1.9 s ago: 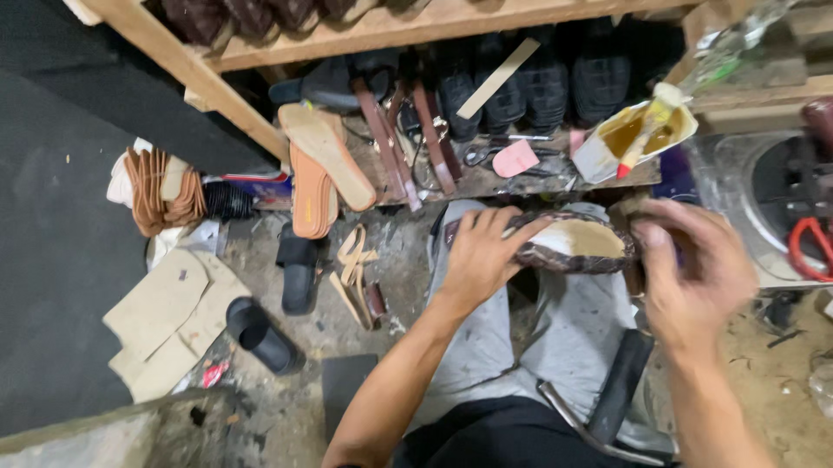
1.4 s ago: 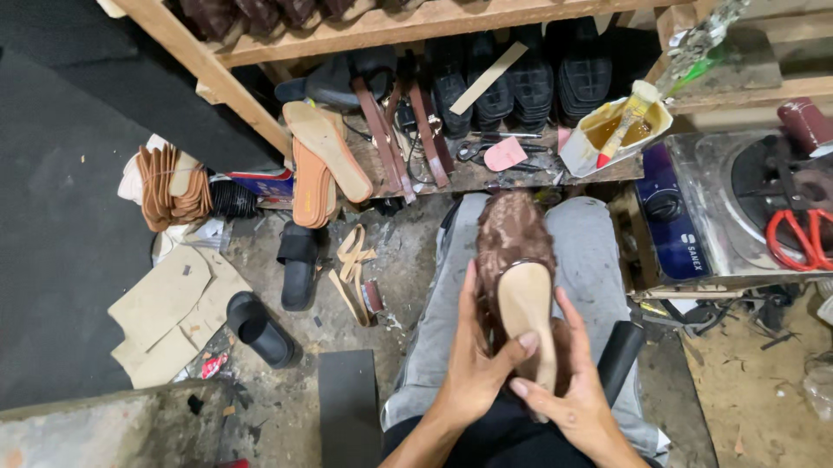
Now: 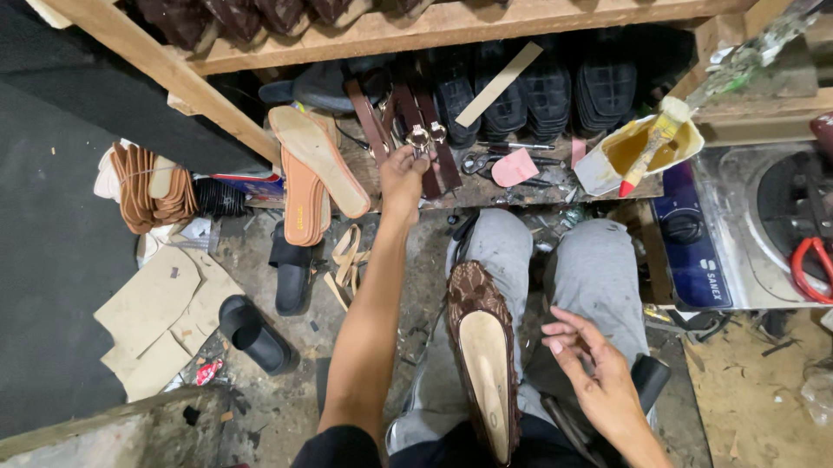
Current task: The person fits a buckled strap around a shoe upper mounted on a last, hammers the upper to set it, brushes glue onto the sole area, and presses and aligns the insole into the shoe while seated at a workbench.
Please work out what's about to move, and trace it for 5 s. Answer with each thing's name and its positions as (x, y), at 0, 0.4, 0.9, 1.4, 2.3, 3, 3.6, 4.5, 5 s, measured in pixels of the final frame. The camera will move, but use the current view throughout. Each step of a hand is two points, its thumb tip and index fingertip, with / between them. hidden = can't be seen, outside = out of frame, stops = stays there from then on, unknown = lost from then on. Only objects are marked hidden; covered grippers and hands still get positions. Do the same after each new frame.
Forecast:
brown strap with gold buckle: (418, 138) (455, 231) (465, 284) (451, 287) (485, 278) (495, 278) (518, 239) (491, 271) (461, 290)
red-handled scissors: (815, 254) (815, 254) (815, 254) (815, 254) outside outside (642, 335) (726, 315) (829, 221)
left hand: (430, 153)/(430, 142) (485, 248)/(446, 215) (445, 278)/(448, 264) (444, 291)/(445, 278) (474, 282)/(478, 265) (482, 280)/(486, 267) (496, 243)/(495, 222) (480, 278)/(482, 263) (446, 292)/(448, 286)
right hand: (555, 350)/(553, 313) (552, 305)/(550, 268) (537, 307)/(532, 290) (654, 269)/(655, 253) (820, 244)/outside outside (619, 343)/(606, 323) (721, 303)/(697, 345) (807, 238)/outside

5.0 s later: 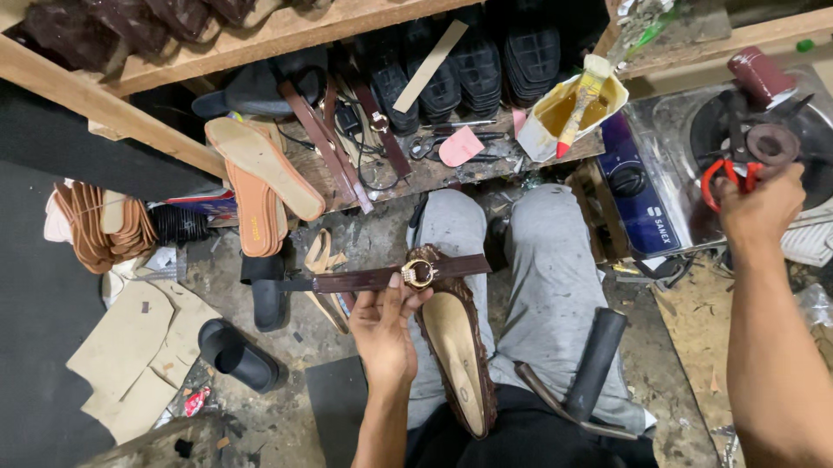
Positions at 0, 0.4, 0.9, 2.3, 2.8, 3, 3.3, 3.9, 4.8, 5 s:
brown lace shoe on a last: (452, 344) (452, 344) (452, 344) (468, 373) (503, 363) (497, 366) (492, 368) (430, 406) (427, 413) (419, 421)
brown strap with gold buckle: (401, 276) (411, 274) (431, 317) (484, 437) (512, 421) (508, 425) (508, 439) (450, 451) (450, 452) (442, 459)
red-handled scissors: (735, 162) (707, 191) stops
left hand: (393, 282)/(395, 276) (405, 277)/(405, 265) (371, 325)/(383, 318) (433, 405)/(435, 409) (451, 401)/(451, 404) (449, 405)/(449, 408) (446, 408)/(445, 414) (437, 403)/(453, 391) (432, 408)/(448, 403) (430, 413)/(446, 407)
right hand: (720, 181)/(764, 173) (689, 183)/(696, 173) (507, 309)/(505, 310) (527, 398)/(533, 391) (543, 384)/(521, 362) (547, 393)/(529, 374) (547, 399)/(550, 389) (515, 411)/(535, 407) (519, 404)/(529, 398) (513, 408)/(528, 401)

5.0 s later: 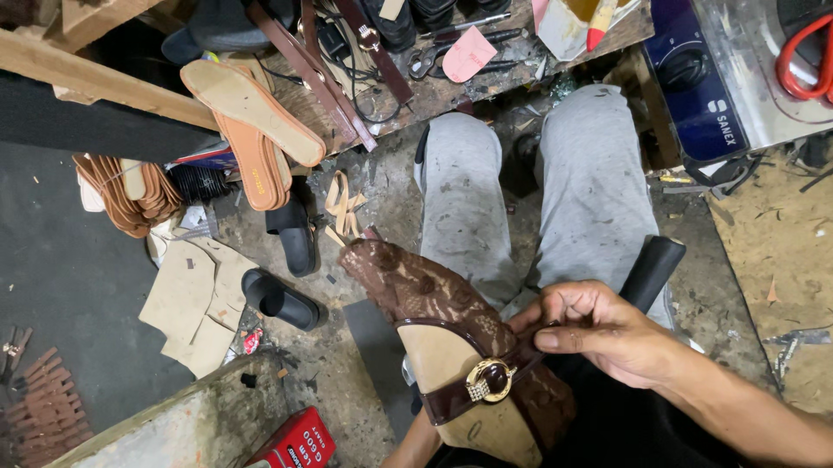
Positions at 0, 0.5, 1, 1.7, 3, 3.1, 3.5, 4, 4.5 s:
brown lace shoe on a last: (456, 348) (459, 346) (461, 347) (506, 344) (522, 140) (522, 141) (522, 146) (523, 147) (517, 152)
brown strap with gold buckle: (478, 385) (484, 388) (483, 394) (547, 414) (490, 163) stops
left hand: (466, 341)/(481, 334) (477, 331)/(490, 324) (483, 334)/(495, 323) (541, 310)/(556, 294) (488, 182)/(477, 123) (489, 182)/(476, 123) (505, 186)/(468, 123) (501, 177)/(474, 131) (504, 182)/(476, 137)
right hand: (546, 339)/(563, 331) (552, 334)/(567, 332) (545, 355)/(545, 337) (574, 339)/(562, 324) (514, 172)/(508, 160) (511, 171)/(505, 158) (509, 164)/(505, 151) (508, 170)/(503, 154) (504, 154)/(493, 139)

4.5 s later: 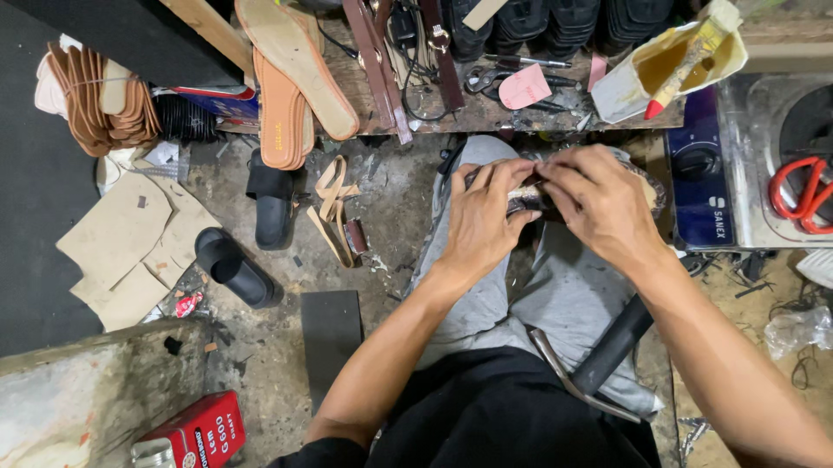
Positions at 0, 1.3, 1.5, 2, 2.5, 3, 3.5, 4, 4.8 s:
brown lace shoe on a last: (562, 190) (559, 182) (555, 183) (555, 185) (557, 190) (545, 207) (566, 198) stops
black-handled metal hammer: (609, 351) (609, 351) (609, 351) (609, 351) (609, 351) (609, 351) (603, 352) (715, 310) (609, 269)
left hand: (536, 214)/(528, 164) (524, 210)/(529, 141) (525, 208)/(526, 139) (522, 209)/(524, 145) (536, 207)/(523, 155) (535, 219)/(522, 175) (533, 205)/(509, 174) (484, 152)/(492, 160) (481, 158)/(488, 161)
right hand: (551, 188)/(548, 171) (546, 192)/(549, 180) (555, 194)/(555, 183) (539, 187)/(543, 174) (531, 194)/(542, 166) (526, 201)/(522, 158) (621, 323)/(612, 294) (637, 297)/(659, 278) (568, 259)/(584, 230)

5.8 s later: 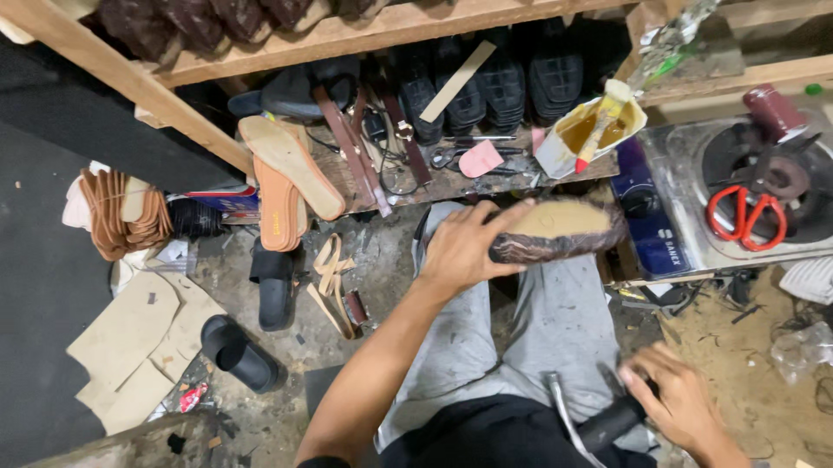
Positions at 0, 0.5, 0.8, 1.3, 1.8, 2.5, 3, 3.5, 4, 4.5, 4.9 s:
brown lace shoe on a last: (540, 231) (502, 233) (520, 233) (520, 236) (510, 236) (507, 249) (521, 265) (507, 260) stops
brown strap with gold buckle: (500, 251) (515, 261) (535, 277) (529, 275) (524, 266) (545, 296) (516, 270) (490, 246) stops
beige cardboard strip: hidden hidden hidden hidden hidden hidden hidden hidden hidden (513, 185) (510, 247)
left hand: (523, 272)/(529, 199) (445, 249)/(550, 233) (468, 247)/(461, 216) (503, 272)/(478, 267) (453, 252)/(441, 228) (523, 286)/(490, 229) (514, 287)/(525, 240) (423, 116)/(414, 101) (432, 116)/(424, 105) (438, 197)/(438, 193) (434, 245)/(431, 230)
right hand: (627, 373)/(627, 367) (514, 367)/(581, 267) (512, 334)/(613, 278) (510, 321)/(622, 280) (513, 329)/(583, 257) (562, 285)/(522, 300) (609, 272)/(593, 263) (588, 287)/(575, 280) (579, 291)/(564, 282) (606, 252)/(630, 219) (579, 256)/(572, 238)

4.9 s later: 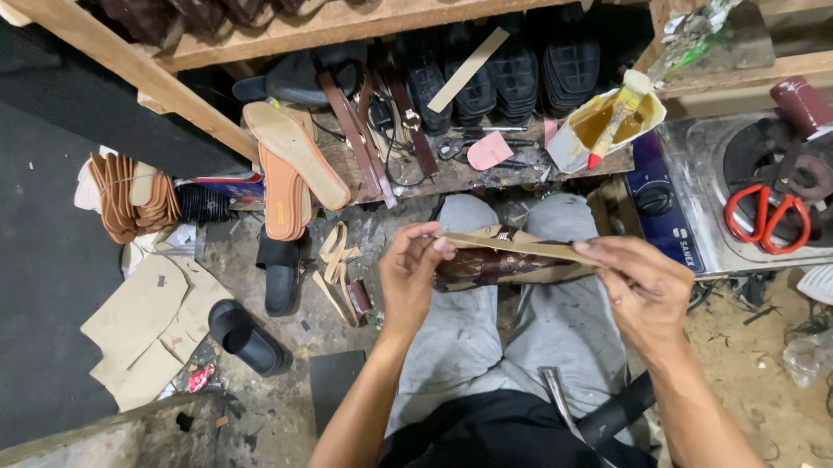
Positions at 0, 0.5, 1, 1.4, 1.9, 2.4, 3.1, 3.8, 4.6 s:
brown lace shoe on a last: (514, 263) (514, 263) (514, 263) (514, 263) (526, 239) (518, 234) (527, 230) stops
black-handled metal hammer: (614, 412) (614, 412) (614, 412) (614, 412) (614, 412) (614, 412) (588, 370) (598, 330) (564, 260)
beige cardboard strip: (518, 246) (489, 273) (466, 276) (495, 250) (544, 224) (537, 232) (534, 221) (528, 221) (525, 224)
left hand: (441, 241)/(437, 226) (413, 257)/(418, 231) (389, 264)/(390, 243) (440, 289)/(420, 260) (446, 218)/(460, 209) (472, 226)/(458, 207) (471, 217)/(459, 200) (440, 216)/(457, 207) (460, 216)/(457, 205)
right hand: (590, 257)/(583, 238) (553, 294)/(539, 279) (534, 294)/(522, 279) (568, 254)/(565, 247) (605, 231)/(610, 210) (583, 234)/(591, 215) (603, 391)/(595, 356) (573, 333)/(577, 308) (547, 279)/(557, 271)

